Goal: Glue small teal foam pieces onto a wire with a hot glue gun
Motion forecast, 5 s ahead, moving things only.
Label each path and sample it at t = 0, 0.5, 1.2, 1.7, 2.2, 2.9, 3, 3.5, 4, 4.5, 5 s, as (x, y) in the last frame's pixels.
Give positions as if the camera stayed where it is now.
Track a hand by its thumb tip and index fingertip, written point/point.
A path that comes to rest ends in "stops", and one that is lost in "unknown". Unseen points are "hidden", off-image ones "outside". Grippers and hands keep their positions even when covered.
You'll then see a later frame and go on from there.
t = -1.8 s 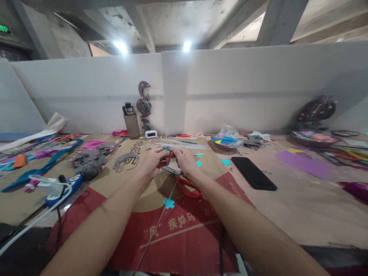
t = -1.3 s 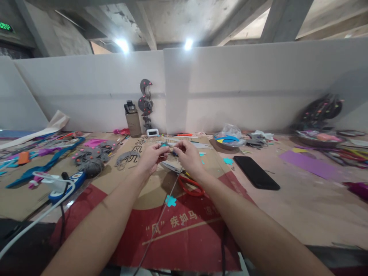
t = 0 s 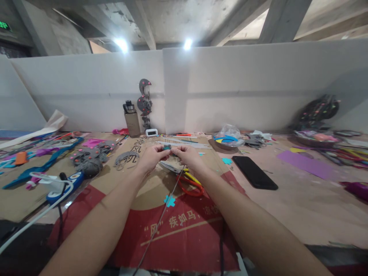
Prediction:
small teal foam piece with gray cord: (167, 147) (171, 150) (169, 148) (169, 148) (170, 150) stops

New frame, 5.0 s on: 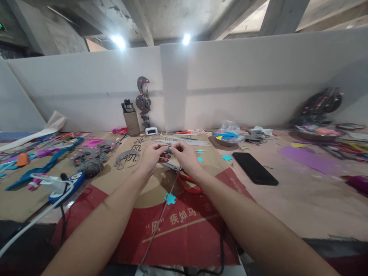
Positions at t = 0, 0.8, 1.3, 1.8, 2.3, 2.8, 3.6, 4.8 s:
small teal foam piece with gray cord: (168, 150) (170, 149) (169, 149) (135, 134) (146, 138) (154, 142) stops
blue hot glue gun: hidden hidden hidden (190, 149) (179, 150) (185, 144) (175, 139) (174, 142)
left hand: (170, 146)/(168, 148) (171, 146)/(170, 148) (170, 145)/(169, 148) (132, 134)/(133, 133) (144, 136)/(144, 137) (154, 139)/(153, 140) stops
right hand: (171, 147)/(172, 151) (173, 147)/(175, 151) (172, 148)/(172, 149) (168, 151)/(167, 156) (182, 151)/(185, 152) (185, 153)/(186, 152) (172, 149)/(172, 147) (172, 150)/(170, 148)

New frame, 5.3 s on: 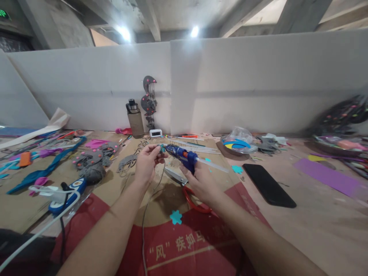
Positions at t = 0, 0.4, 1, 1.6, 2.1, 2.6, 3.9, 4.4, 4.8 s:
small teal foam piece with gray cord: (162, 149) (163, 150) (162, 150) (168, 153) (173, 155) (173, 155) (173, 157) (176, 159) (177, 161)
blue hot glue gun: (184, 156) (183, 157) (186, 153) (191, 156) (201, 163) hidden hidden hidden hidden
left hand: (162, 147)/(159, 147) (162, 147)/(159, 147) (161, 148)/(158, 147) (167, 150)/(166, 150) (172, 153)/(171, 151) (173, 153)/(170, 153) (174, 154)/(172, 157) (177, 157)/(175, 159) (178, 158)/(176, 159)
right hand: (182, 165)/(179, 159) (181, 165)/(178, 162) (182, 163)/(180, 163) (189, 159)/(194, 162) (170, 160)/(178, 154) (180, 153)/(180, 152) (177, 155)/(179, 159) (180, 156)/(179, 157) (179, 158)/(180, 160)

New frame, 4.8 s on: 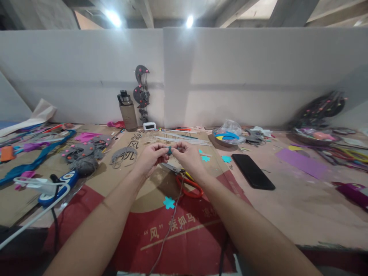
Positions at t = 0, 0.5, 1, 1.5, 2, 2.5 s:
left hand: (170, 149)/(169, 150) (168, 150)/(167, 151) (170, 149)/(170, 149) (168, 151)/(168, 151) (153, 146)/(151, 149) (159, 148)/(154, 153)

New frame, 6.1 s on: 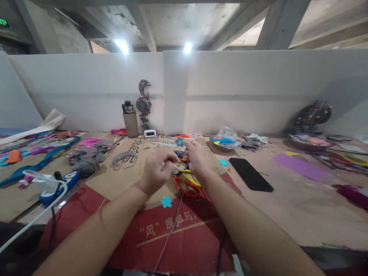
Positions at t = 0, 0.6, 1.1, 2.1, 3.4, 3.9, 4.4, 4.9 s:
small teal foam piece with gray cord: (179, 142) (169, 149) (167, 151) (160, 147) (166, 151) (164, 148) (146, 138) (157, 144)
left hand: (170, 160)/(178, 162) (166, 147)/(167, 146) (168, 148)/(168, 150) (159, 145)/(157, 146) (166, 149)/(165, 151) (164, 147)/(163, 147) (145, 138)/(143, 139) (155, 142)/(153, 144)
right hand: (184, 141)/(185, 144) (172, 147)/(172, 149) (168, 148)/(170, 150) (172, 148)/(172, 153) (170, 150)/(171, 150) (170, 149)/(170, 152) (184, 152)/(188, 156) (187, 159)/(187, 158)

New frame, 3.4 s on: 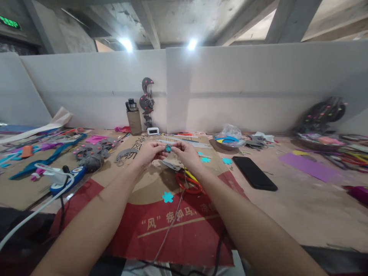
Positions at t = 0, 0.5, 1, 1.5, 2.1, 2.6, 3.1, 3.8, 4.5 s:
small teal foam piece with gray cord: (168, 148) (166, 146) (148, 135) (158, 141) stops
blue hot glue gun: hidden hidden (186, 155) (186, 152) (180, 133) (173, 138) stops
left hand: (167, 146)/(167, 148) (165, 144)/(164, 144) (147, 135)/(145, 136) (157, 139)/(155, 141) stops
right hand: (172, 147)/(172, 147) (172, 146)/(172, 149) (186, 149)/(190, 153) (189, 156)/(189, 155) (178, 143)/(176, 141) (171, 148)/(171, 143) stops

